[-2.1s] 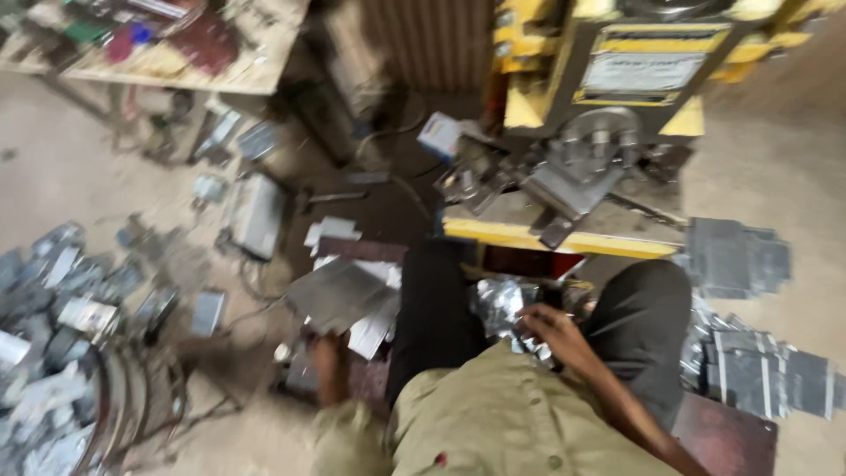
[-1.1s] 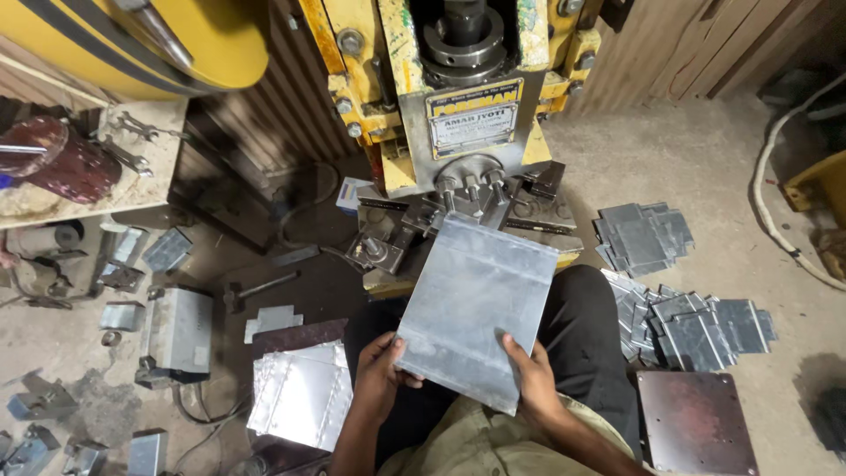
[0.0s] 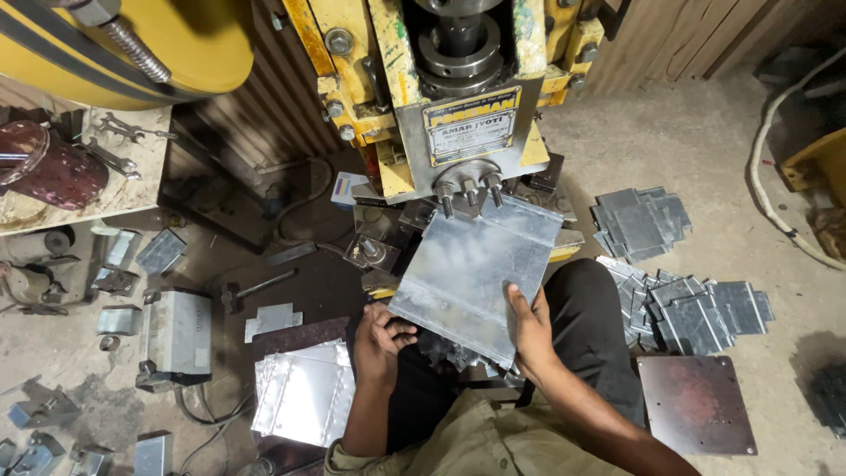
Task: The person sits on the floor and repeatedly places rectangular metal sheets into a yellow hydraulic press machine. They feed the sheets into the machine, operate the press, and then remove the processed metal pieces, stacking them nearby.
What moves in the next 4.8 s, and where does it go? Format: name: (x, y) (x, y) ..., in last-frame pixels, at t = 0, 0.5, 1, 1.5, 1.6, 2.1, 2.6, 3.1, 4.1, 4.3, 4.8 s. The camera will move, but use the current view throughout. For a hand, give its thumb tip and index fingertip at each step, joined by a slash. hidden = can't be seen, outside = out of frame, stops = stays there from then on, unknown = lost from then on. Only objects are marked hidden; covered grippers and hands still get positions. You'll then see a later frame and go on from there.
galvanized metal sheet: (476, 278) (516, 329) (510, 268) (513, 266) (512, 266) (507, 264) (481, 297) (480, 272) (491, 303) (498, 284) (502, 264)
left hand: (365, 308)/(391, 311) (422, 302)/(433, 290) (438, 291)/(450, 292) (437, 280)/(452, 281) (438, 279)/(451, 282) (386, 273)/(428, 271) (425, 350)/(434, 331) (450, 331)/(460, 319) (397, 309)/(421, 295) (439, 308)/(439, 294) (440, 293)/(450, 303)
right hand: (512, 286)/(513, 270) (582, 276)/(544, 290) (572, 288)/(561, 280) (570, 280)/(560, 271) (570, 278)/(560, 269) (567, 287)/(564, 276) (583, 306)/(541, 294) (523, 273)/(517, 260) (536, 278)/(523, 270) (590, 258)/(548, 258) (573, 267)/(554, 265)

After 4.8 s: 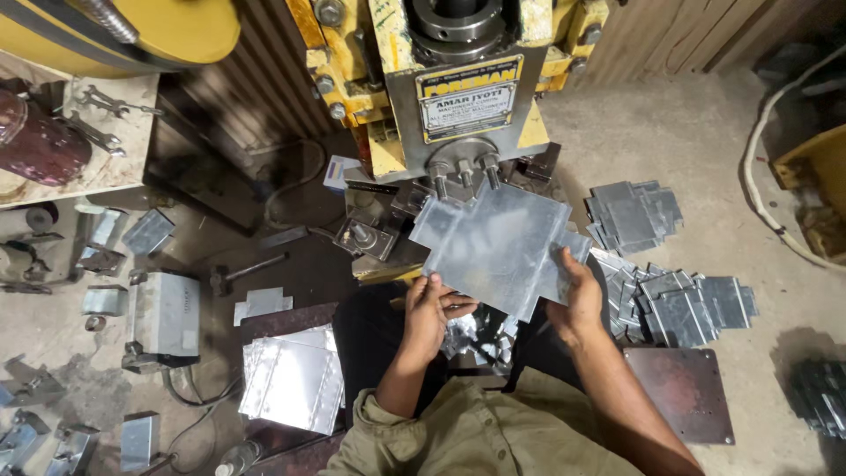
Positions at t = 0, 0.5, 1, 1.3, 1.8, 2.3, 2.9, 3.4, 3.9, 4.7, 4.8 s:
galvanized metal sheet: (497, 249) (500, 246) (482, 250) (567, 288) (638, 212) stops
galvanized metal sheet: (292, 379) (292, 379) (292, 379) (292, 379) (292, 379) (292, 375) (248, 317) (478, 295) (466, 256) (481, 292) (493, 301)
left hand: (433, 275)/(443, 286) (435, 267)/(448, 280) (428, 275)/(443, 286) (412, 319)/(436, 319) (312, 354)/(300, 344) (305, 405)/(245, 448) (261, 385)/(258, 378) (414, 325)/(427, 316) (333, 288)/(372, 280) (366, 286)/(386, 274) (401, 284)/(418, 266)
right hand: (568, 252)/(549, 250) (571, 250)/(549, 243) (563, 278)/(550, 269) (647, 327)/(638, 313) (647, 239)/(631, 242) (661, 253)/(654, 250) (519, 295)/(510, 291) (514, 344)/(511, 321) (498, 285)/(489, 275) (534, 304)/(524, 290) (570, 276)/(540, 285)

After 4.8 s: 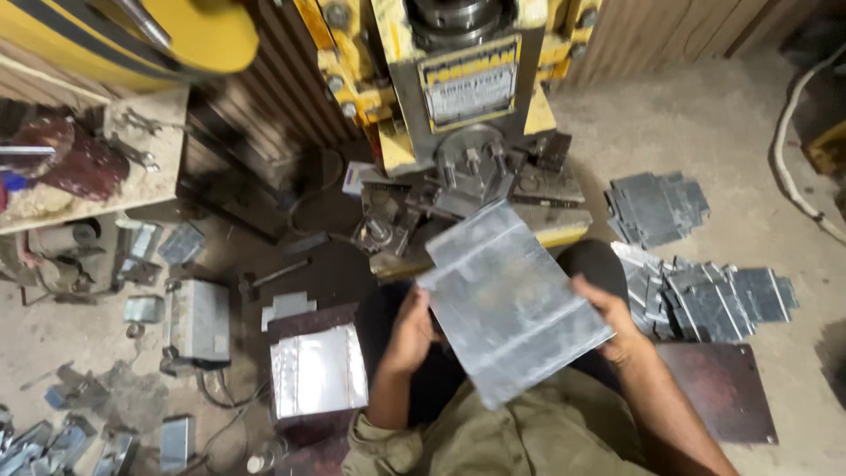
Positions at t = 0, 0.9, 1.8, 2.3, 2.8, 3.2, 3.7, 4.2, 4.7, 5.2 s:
galvanized metal sheet: (510, 304) (525, 246) (484, 269) (490, 256) (496, 274) (510, 270) (512, 248) (517, 244) (512, 235) (687, 187)
left hand: (419, 292)/(435, 274) (460, 270)/(466, 254) (424, 313)/(432, 298) (438, 308)/(446, 290) (390, 291)/(426, 273) (443, 301)/(458, 292) (452, 275)/(463, 274) (453, 269)/(464, 271) (452, 264)/(462, 262) (376, 314)/(401, 307)
right hand: (585, 275)/(557, 287) (564, 282)/(569, 262) (604, 265)/(558, 256) (522, 268)/(528, 250) (538, 283)/(541, 259) (609, 272)/(563, 268) (577, 246)/(558, 245) (581, 243)/(561, 241) (576, 236)/(556, 236) (750, 246)/(737, 221)

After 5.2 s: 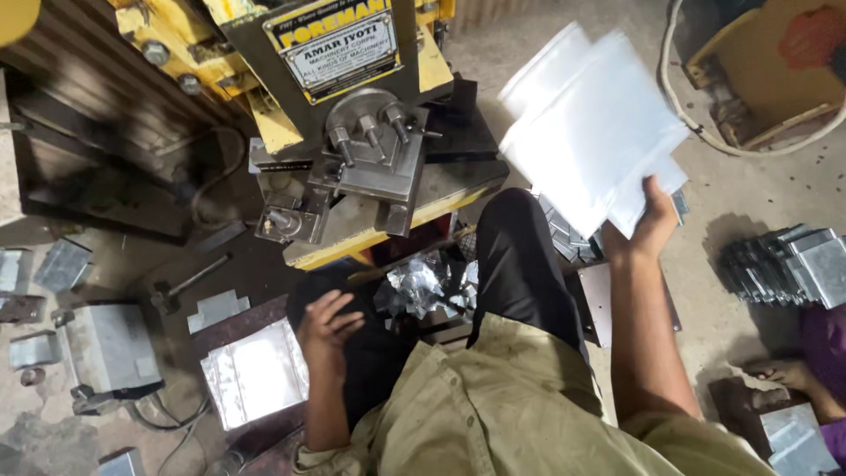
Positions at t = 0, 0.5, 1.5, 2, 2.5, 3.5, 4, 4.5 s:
galvanized metal sheet: (595, 132) (570, 160) stops
galvanized metal sheet: (256, 374) (256, 374) (256, 374) (269, 374) (244, 376) (419, 263) (419, 241) (408, 229)
left hand: (307, 307)/(334, 295) (272, 374)/(278, 379) (309, 336)/(298, 312) (295, 357)/(269, 361) (233, 391)/(231, 397) (374, 289)/(376, 275) (308, 257)/(306, 240) (303, 288)/(301, 279)
right hand: (651, 182)/(639, 160) (553, 212)/(542, 213) (489, 238)/(481, 237) (461, 251)/(451, 254) (437, 278)/(426, 283) (485, 272)/(478, 275) (462, 254)/(465, 236) (450, 239)/(448, 221)

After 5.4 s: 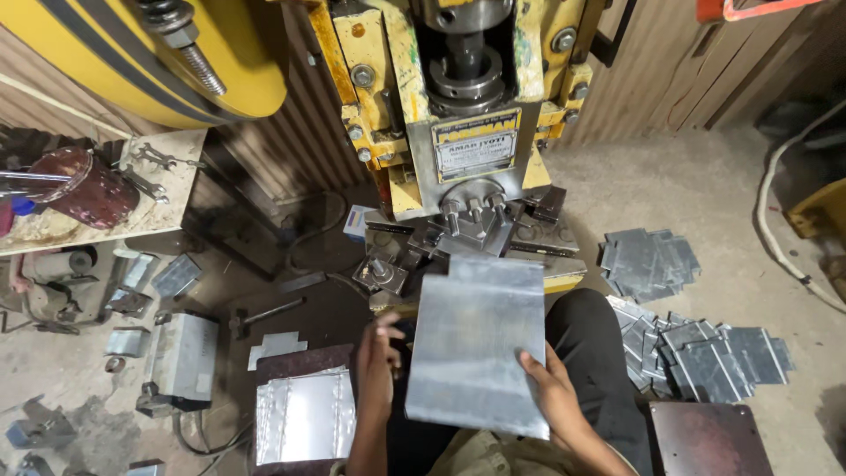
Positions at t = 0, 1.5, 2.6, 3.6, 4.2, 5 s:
galvanized metal sheet: (478, 344) (521, 297) (488, 310) (482, 309) (514, 303) (510, 293)
left hand: (378, 331)/(394, 321) (441, 308)/(459, 304) (441, 360)/(449, 338) (383, 328)/(419, 315) (448, 332)/(458, 328) (447, 313)/(464, 319)
right hand: (523, 352)/(519, 334) (577, 315)/(572, 297) (537, 321)/(539, 308) (527, 303)/(523, 291) (572, 317)/(564, 310) (568, 292)/(564, 286)

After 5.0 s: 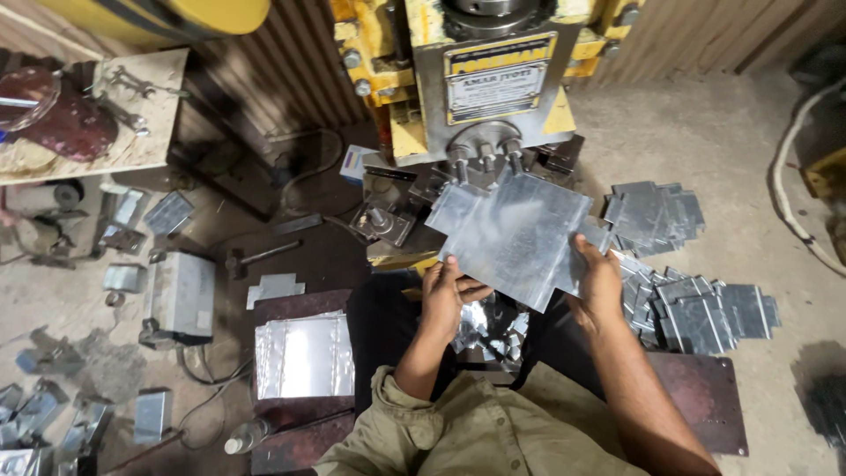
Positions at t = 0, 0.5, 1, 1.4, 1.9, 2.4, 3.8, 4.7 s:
galvanized metal sheet: (518, 237) (512, 232) (695, 244) (671, 210) stops
galvanized metal sheet: (304, 356) (304, 356) (304, 356) (304, 356) (304, 356) (306, 357) (476, 262) (484, 280)
left hand: (450, 255)/(468, 262) (447, 254)/(460, 259) (437, 295)/(469, 301) (371, 286)/(393, 283) (310, 352)/(282, 357) (329, 380)/(311, 413) (381, 265)/(373, 240) (345, 267)/(360, 249)
right hand: (580, 237)/(576, 231) (580, 241)/(573, 242) (738, 313)/(732, 285) (672, 267)/(662, 264) (639, 274)/(634, 273) (520, 291)/(518, 279) (517, 287)/(524, 266) (534, 295)/(541, 276)

